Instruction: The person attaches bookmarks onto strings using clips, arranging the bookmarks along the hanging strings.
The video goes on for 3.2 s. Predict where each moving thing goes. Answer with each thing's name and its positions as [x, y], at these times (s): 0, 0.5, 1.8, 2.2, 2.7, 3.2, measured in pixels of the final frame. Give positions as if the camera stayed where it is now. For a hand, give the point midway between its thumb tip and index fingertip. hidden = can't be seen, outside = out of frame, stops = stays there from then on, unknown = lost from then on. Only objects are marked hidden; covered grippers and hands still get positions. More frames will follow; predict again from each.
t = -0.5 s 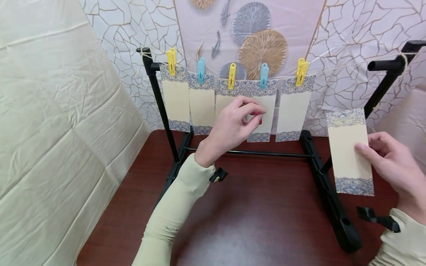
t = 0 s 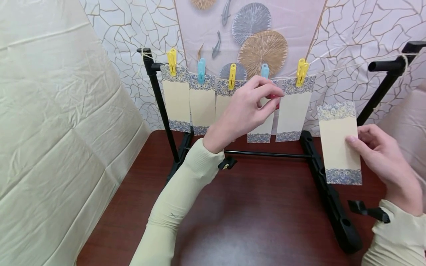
cream bookmark with patterned ends: [340, 143] [334, 133] [329, 118] [332, 115] [331, 112] hidden
red clothespin: [277, 104] [294, 88] [339, 59] [342, 63] [340, 71] hidden
left hand: [285, 100] [301, 83] [338, 55] [337, 57] [339, 62] unknown
right hand: [350, 137] [345, 129] [341, 113] [343, 110] [342, 107] unknown

